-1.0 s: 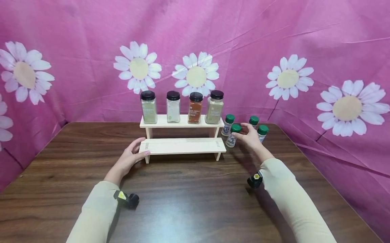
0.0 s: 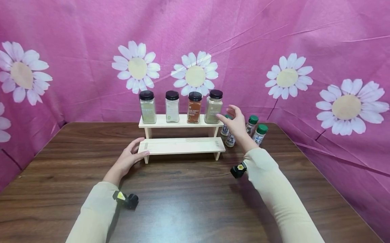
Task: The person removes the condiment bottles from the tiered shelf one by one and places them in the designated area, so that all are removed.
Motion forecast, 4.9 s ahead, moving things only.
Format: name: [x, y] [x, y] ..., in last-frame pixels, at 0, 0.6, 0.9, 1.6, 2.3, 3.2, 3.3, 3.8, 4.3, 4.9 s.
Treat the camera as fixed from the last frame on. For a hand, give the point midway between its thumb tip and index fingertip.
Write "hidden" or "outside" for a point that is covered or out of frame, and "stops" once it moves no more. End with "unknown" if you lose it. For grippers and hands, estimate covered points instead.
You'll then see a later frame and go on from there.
black-lidded jar of beige spice: [214, 107] [214, 106] [214, 107] [215, 108] [223, 111] [249, 129] [252, 132] [264, 138] [271, 142] [272, 144]
right hand: [228, 109] [218, 108] [217, 108] [218, 109] [227, 113] [253, 133] [256, 136] [269, 143] [275, 144] [277, 147]

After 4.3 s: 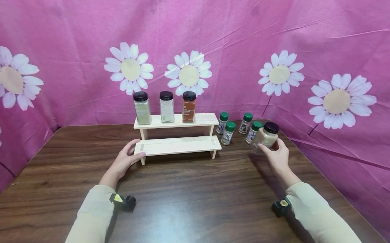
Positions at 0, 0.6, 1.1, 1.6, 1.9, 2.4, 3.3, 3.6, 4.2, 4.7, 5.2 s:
right hand: [269, 141] [272, 143] [271, 145] [271, 146] [270, 147] [270, 147] [273, 144] [275, 140] [281, 124] [274, 108] [246, 104]

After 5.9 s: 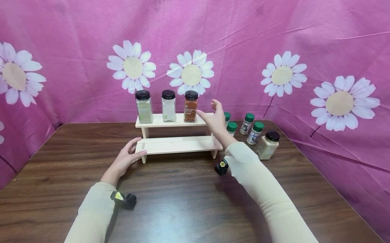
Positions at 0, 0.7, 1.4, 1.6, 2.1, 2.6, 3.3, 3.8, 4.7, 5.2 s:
black-lidded jar of red spice: [191, 107] [191, 107] [192, 107] [193, 108] [201, 113] [217, 118] [237, 129] [241, 135] [240, 143] [239, 144]
right hand: [209, 104] [192, 104] [194, 105] [195, 107] [204, 111] [221, 117] [243, 129] [245, 137] [246, 144] [244, 146]

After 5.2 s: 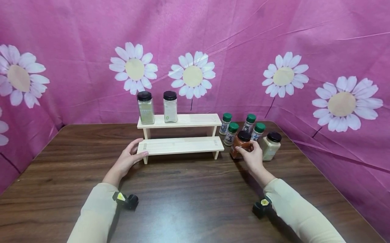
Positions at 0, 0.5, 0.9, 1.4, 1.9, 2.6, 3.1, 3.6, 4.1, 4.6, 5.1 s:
right hand: [246, 146] [246, 147] [246, 147] [246, 146] [248, 137] [249, 117] [236, 105] [214, 102] [190, 104] [175, 106] [173, 108]

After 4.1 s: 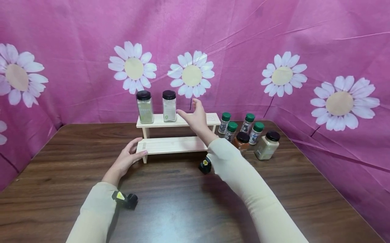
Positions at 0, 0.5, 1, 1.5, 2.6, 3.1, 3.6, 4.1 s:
black-lidded jar of white seasoning: [169, 106] [169, 106] [170, 106] [170, 106] [176, 110] [185, 113] [190, 123] [200, 134]
right hand: [189, 104] [175, 106] [172, 107] [171, 106] [178, 110] [187, 113] [192, 125] [203, 137]

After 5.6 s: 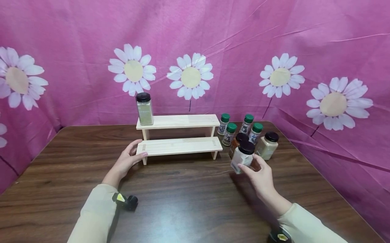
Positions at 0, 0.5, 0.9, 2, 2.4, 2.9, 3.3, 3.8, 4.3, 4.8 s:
black-lidded jar of white seasoning: [243, 157] [259, 158] [268, 158] [278, 163] stops
right hand: [248, 160] [265, 162] [275, 162] [284, 165] [285, 166] [285, 165] [287, 161] [292, 150] [293, 135] [272, 116]

